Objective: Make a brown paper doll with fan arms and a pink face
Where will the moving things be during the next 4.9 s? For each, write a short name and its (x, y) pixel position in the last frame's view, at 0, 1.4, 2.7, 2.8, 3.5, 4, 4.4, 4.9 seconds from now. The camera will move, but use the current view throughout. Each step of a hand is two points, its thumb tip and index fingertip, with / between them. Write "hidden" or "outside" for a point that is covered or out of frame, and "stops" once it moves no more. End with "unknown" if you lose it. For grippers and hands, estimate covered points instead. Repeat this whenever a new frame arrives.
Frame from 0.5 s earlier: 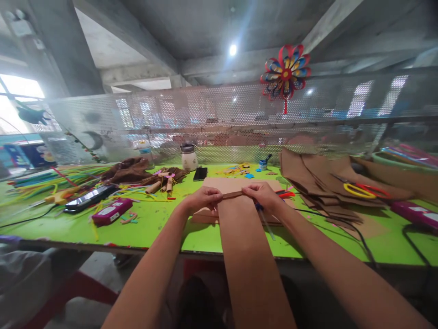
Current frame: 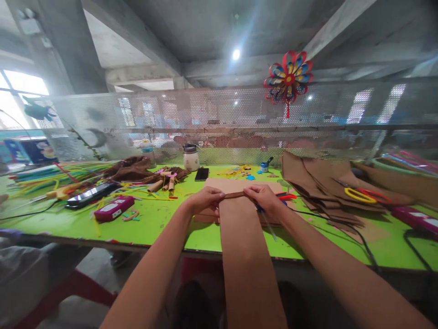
long brown paper strip: (248, 258) (281, 254) (223, 276) (223, 278) (224, 279) (228, 265) (241, 266) (238, 269)
left hand: (227, 195)/(225, 204) (227, 194)/(229, 202) (223, 211)/(226, 212) (222, 211)/(226, 213) (214, 214)/(221, 216) (228, 197)/(217, 207) (229, 205)/(223, 212) (231, 206)/(228, 212)
right hand: (244, 190)/(248, 198) (233, 206)/(232, 207) (240, 214)/(237, 215) (241, 215)/(238, 216) (243, 216)/(241, 216) (239, 207)/(238, 210) (236, 206)/(234, 209) (233, 203)/(241, 213)

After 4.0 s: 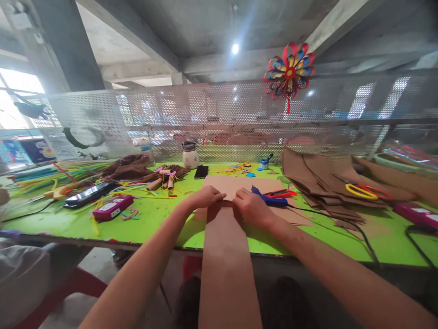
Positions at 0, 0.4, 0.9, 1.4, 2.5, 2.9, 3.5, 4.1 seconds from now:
long brown paper strip: (227, 263) (240, 264) (238, 267) (238, 267) (238, 265) (243, 264) (231, 263) (223, 260)
left hand: (227, 196)/(216, 206) (228, 204)/(222, 211) (230, 204)/(227, 210) (230, 206)/(227, 212) (231, 206)/(229, 211) (230, 208)/(228, 213) (228, 205)/(223, 212) (226, 201)/(221, 208)

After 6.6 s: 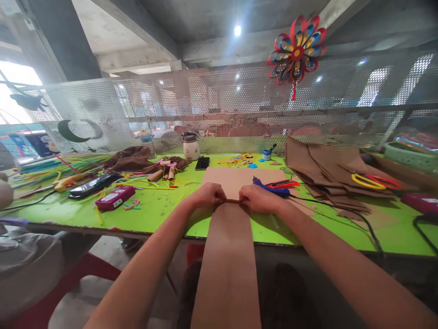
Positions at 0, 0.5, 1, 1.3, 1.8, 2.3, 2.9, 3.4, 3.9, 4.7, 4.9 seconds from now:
long brown paper strip: (229, 261) (230, 258) (231, 255) (235, 247) (245, 250) (241, 247) (241, 246) stops
left hand: (220, 201)/(225, 202) (216, 200)/(221, 204) (223, 198)/(222, 202) (230, 189)/(221, 200) (228, 193)/(219, 199) (230, 193)/(226, 199) (228, 194)/(229, 198) (228, 193)/(231, 194) (229, 192)/(228, 197) (226, 191)/(220, 199) (225, 190)/(219, 197)
right hand: (245, 203)/(242, 204) (247, 203)/(243, 204) (243, 203)/(240, 205) (241, 194)/(237, 197) (239, 192)/(236, 194) (234, 186)/(242, 197) (233, 189)/(238, 197) (235, 188)/(238, 196) (237, 188)/(238, 194) (239, 188)/(244, 196) (239, 186)/(244, 194)

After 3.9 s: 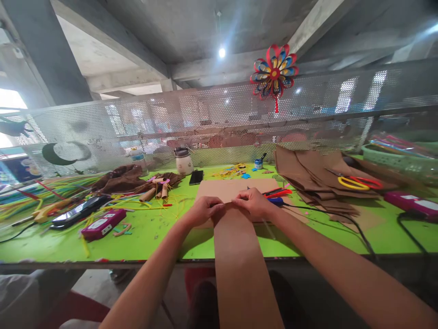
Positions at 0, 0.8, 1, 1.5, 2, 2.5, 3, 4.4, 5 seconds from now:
long brown paper strip: (241, 263) (241, 264) (238, 264) (236, 262) (192, 270) (215, 276) (217, 283) (218, 281) (221, 277)
left hand: (225, 207)/(225, 212) (222, 206)/(216, 215) (221, 206)/(215, 213) (226, 211)/(229, 215) (214, 195)/(219, 197) (223, 213)/(223, 214) (221, 215)/(222, 215) (215, 216)/(213, 217) (210, 217)/(212, 219)
right hand: (232, 202)/(235, 208) (235, 202)/(241, 209) (235, 200)/(240, 207) (236, 212)/(229, 207) (228, 211)/(229, 213) (230, 214)/(228, 215) (233, 215)/(231, 216) (236, 215)/(234, 216) (238, 213)/(233, 214)

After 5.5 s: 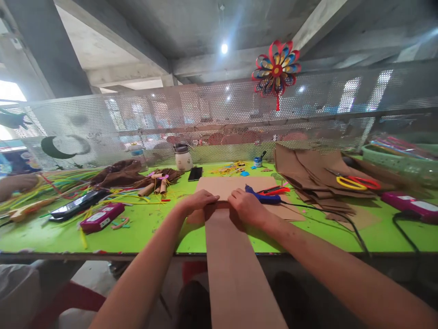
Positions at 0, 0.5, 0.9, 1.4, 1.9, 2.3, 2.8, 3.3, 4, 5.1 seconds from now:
long brown paper strip: (235, 261) (228, 267) (229, 266) (241, 265) (237, 263) (235, 265) (232, 267) (231, 266) (244, 259) (226, 259)
left hand: (222, 196)/(209, 205) (222, 199)/(213, 207) (224, 198)/(217, 206) (223, 204)/(224, 207) (226, 204)/(224, 206) (222, 207)/(223, 209) (226, 206)/(224, 212) (221, 206)/(218, 211) (218, 203)/(216, 208) (224, 213)/(230, 219)
right hand: (236, 203)/(232, 204) (232, 204)/(230, 200) (229, 197)/(238, 206) (232, 201)/(232, 205) (230, 203)/(227, 205) (232, 205)/(231, 209) (232, 208)/(232, 212) (235, 204)/(234, 209) (235, 192)/(241, 199) (233, 211)/(231, 210)

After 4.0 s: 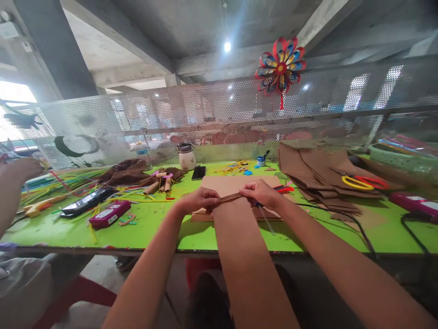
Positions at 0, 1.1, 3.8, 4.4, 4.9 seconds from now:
long brown paper strip: (247, 258) (229, 257) hidden (262, 219) (262, 257)
left hand: (221, 202)/(220, 207) (227, 212)/(233, 218) unknown
right hand: (238, 192)/(244, 198) (236, 210)/(234, 209) unknown

